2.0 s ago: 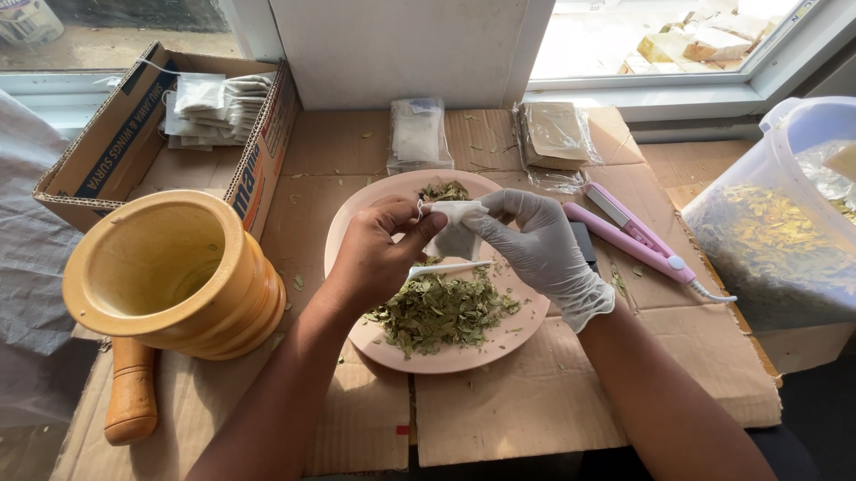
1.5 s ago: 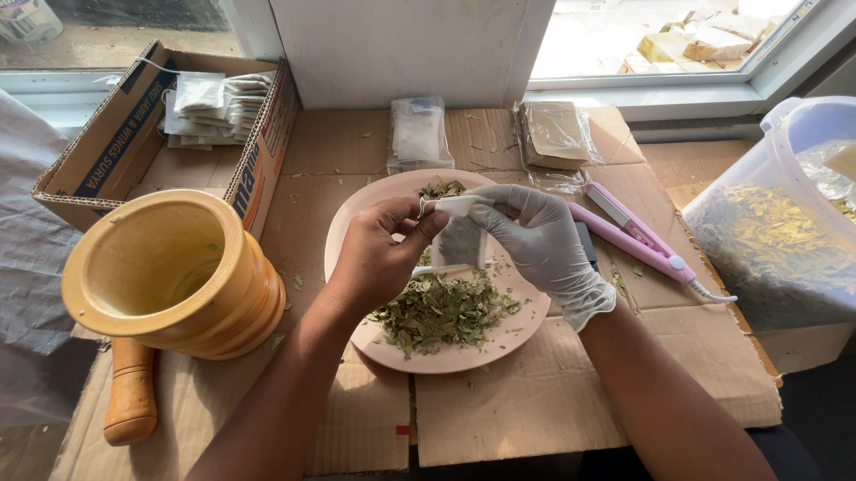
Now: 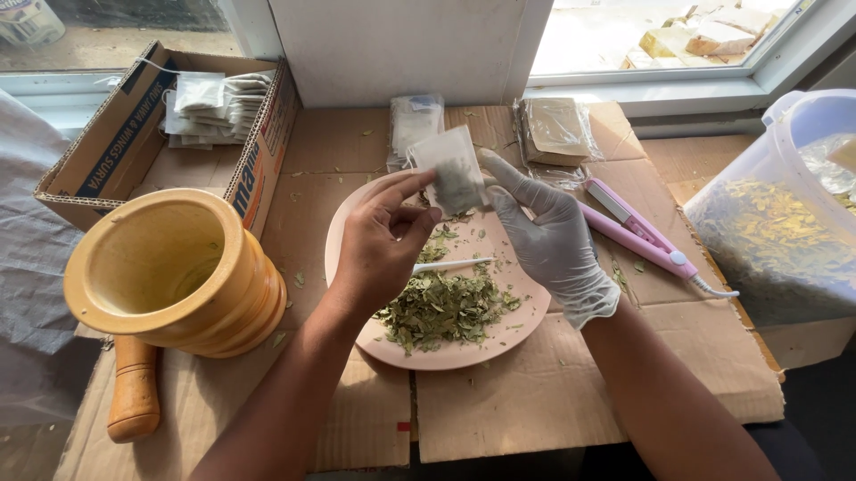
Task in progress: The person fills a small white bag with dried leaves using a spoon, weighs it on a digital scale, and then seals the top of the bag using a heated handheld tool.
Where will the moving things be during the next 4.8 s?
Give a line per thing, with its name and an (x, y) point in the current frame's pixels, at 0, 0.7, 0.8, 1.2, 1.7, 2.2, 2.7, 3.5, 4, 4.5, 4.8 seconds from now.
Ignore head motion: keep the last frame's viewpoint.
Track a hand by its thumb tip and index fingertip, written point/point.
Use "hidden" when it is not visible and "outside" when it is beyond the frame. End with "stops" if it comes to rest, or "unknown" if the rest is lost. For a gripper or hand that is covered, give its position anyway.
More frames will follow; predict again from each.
small white tea bag with dried leaves: (448, 171) (517, 142) (550, 151) (589, 203) (574, 225) (586, 226) (586, 226) (586, 226) (586, 226) (601, 203) (560, 196)
pink handheld heat sealer: (635, 231) (635, 231) (635, 231) (635, 231) (635, 231) (635, 231) (635, 231) (677, 214) (744, 205) stops
left hand: (434, 212)/(431, 174) (491, 188)/(485, 138) (526, 193)/(530, 155) (580, 227)/(578, 215) (560, 242)/(554, 230) (567, 240)/(579, 211) (559, 252)/(575, 222) (545, 256)/(571, 225) (545, 258)/(571, 233) (615, 229)/(603, 177) (559, 202)/(561, 178)
right hand: (484, 191)/(481, 155) (556, 170)/(545, 151) (571, 192)/(572, 169) (606, 223)/(605, 209) (579, 245)/(574, 237) (606, 224)/(606, 206) (614, 229)/(625, 196) (617, 233)/(640, 196) (608, 229)/(599, 217) (608, 227)/(607, 220) (625, 253)/(608, 257)

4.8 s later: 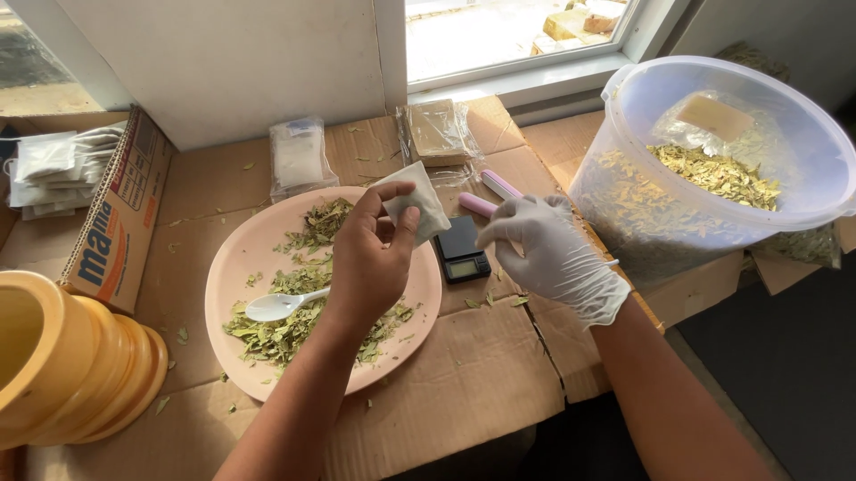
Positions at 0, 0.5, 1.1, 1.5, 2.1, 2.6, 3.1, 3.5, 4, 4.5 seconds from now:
small white tea bag with dried leaves: (415, 203) (418, 208) (452, 210) (458, 210) (451, 223) stops
left hand: (411, 210)/(411, 186) (409, 226)/(414, 188) (436, 232)/(441, 212) (438, 242)/(447, 222) (446, 258)/(454, 248) (446, 260)/(451, 238) (443, 262)/(449, 232) (439, 258)/(450, 232) (441, 259)/(452, 237) (449, 263)/(453, 247)
right hand: (498, 243)/(482, 251) (504, 259)/(490, 270) (464, 239)/(457, 228) (472, 230)/(462, 214) (476, 239)/(465, 231) (478, 228)/(469, 217) (479, 223)/(463, 215) (485, 227)/(461, 219) (495, 231)/(458, 222) (491, 234)/(456, 229)

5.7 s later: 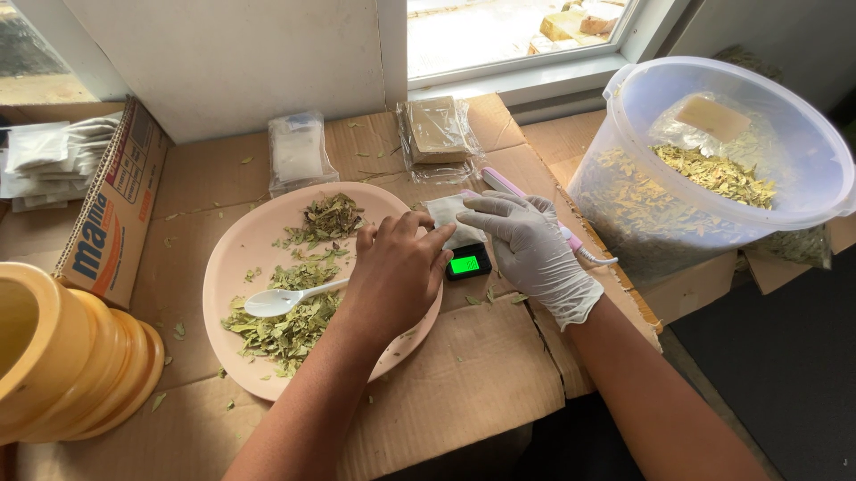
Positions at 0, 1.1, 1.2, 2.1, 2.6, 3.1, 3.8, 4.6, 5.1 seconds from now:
small white tea bag with dried leaves: (452, 220) (450, 219) (450, 219) (452, 218) (417, 191) (267, 214) (247, 231) (264, 236) (262, 236)
white plastic spoon: (292, 298) (292, 298) (292, 298) (292, 298) (292, 298) (292, 298) (310, 270) (334, 198) (328, 200)
left hand: (447, 254)/(451, 227) (443, 252)/(450, 229) (443, 252)/(450, 228) (441, 252)/(445, 218) (415, 203)/(397, 179) (261, 230)/(263, 229) (231, 232)/(229, 208) (251, 233)/(256, 218) (253, 232)/(260, 215)
right hand: (494, 226)/(456, 219) (467, 230)/(455, 209) (468, 223)/(457, 207) (462, 235)/(457, 225) (433, 214)/(428, 206) (337, 231)/(321, 220) (358, 261)/(353, 255) (394, 194)/(373, 185) (391, 196)/(370, 187)

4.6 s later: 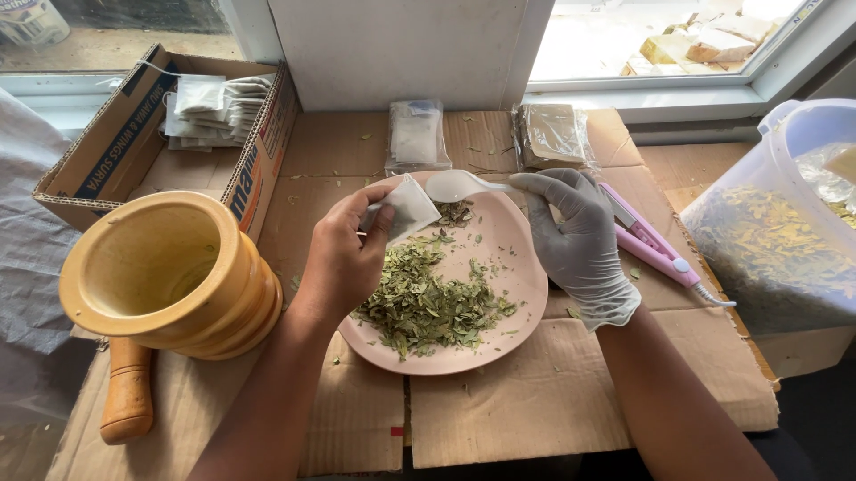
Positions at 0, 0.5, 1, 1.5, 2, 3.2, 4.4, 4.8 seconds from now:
small white tea bag with dried leaves: (404, 210) (406, 209) (401, 205) (405, 207) (406, 208) (414, 222) (413, 219) (412, 233)
white plastic spoon: (475, 186) (474, 187) (480, 180) (470, 191) (462, 204) (464, 218) (463, 217) (457, 223)
left hand: (390, 204)/(392, 192) (394, 204)/(400, 189) (387, 201)/(392, 187) (393, 204)/(398, 186) (405, 235)/(406, 181) (433, 249)/(405, 192) (432, 250)/(401, 185) (419, 264)/(412, 185)
right hand: (526, 192)/(509, 180) (527, 194)/(510, 181) (535, 191)/(520, 175) (525, 198)/(509, 185) (505, 209)/(489, 199) (496, 217)/(490, 204) (492, 216)/(491, 194) (484, 221)/(481, 199)

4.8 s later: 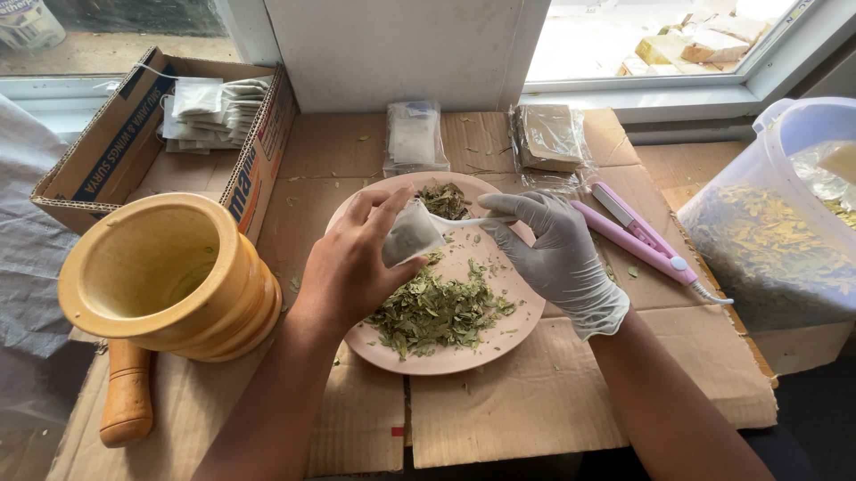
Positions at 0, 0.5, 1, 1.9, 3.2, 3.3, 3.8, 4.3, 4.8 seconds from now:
small white tea bag with dried leaves: (411, 234) (418, 244) (418, 247) (414, 242) (376, 205) (371, 204) (362, 199) (442, 219) (501, 198)
white plastic spoon: (455, 223) (458, 234) (461, 239) (466, 233) (462, 227) (456, 232) (446, 228) (495, 263) (495, 263)
left hand: (417, 264)/(410, 186) (422, 269)/(427, 211) (422, 270)/(428, 219) (419, 270)/(420, 202) (390, 236)/(361, 176) (392, 232)/(359, 176) (401, 216)/(360, 185) (423, 217)/(434, 218) (477, 213)/(473, 192)
right hand: (482, 221)/(479, 200) (484, 227)/(477, 213) (494, 233)/(485, 207) (502, 223)/(494, 201) (505, 217)/(500, 192) (499, 222)/(494, 194) (489, 228)/(484, 204) (449, 241)/(446, 222) (516, 199)/(527, 184)

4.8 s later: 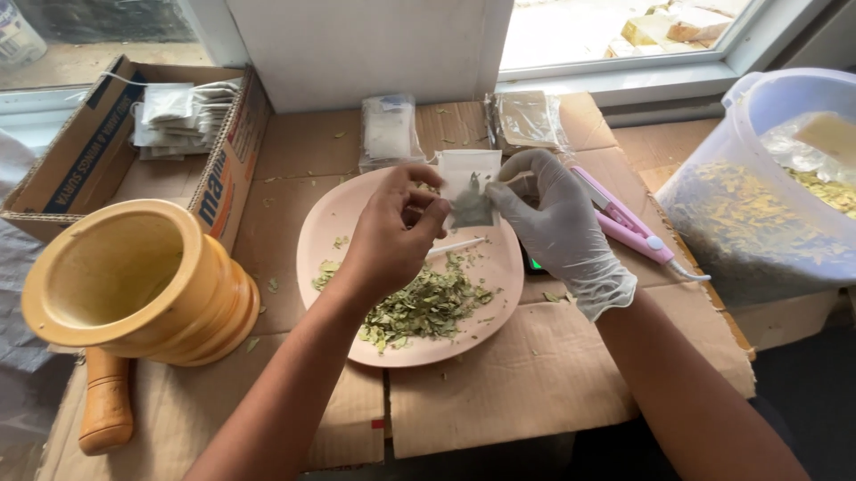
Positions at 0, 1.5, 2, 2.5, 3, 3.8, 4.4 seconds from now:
small white tea bag with dried leaves: (468, 187) (547, 215) (547, 215) (547, 215) (547, 215) (547, 215) (548, 206)
left hand: (444, 203)/(440, 183) (524, 228)/(526, 209) (523, 232)/(525, 210) (523, 232)/(526, 212) (524, 234)/(526, 213) (525, 234)/(527, 213) (526, 234)/(523, 205)
right hand: (483, 187)/(494, 172) (573, 202)/(573, 189) (573, 206)/(573, 192) (573, 206)/(572, 194) (571, 207)/(570, 196) (567, 207)/(565, 199) (557, 219)/(559, 212)

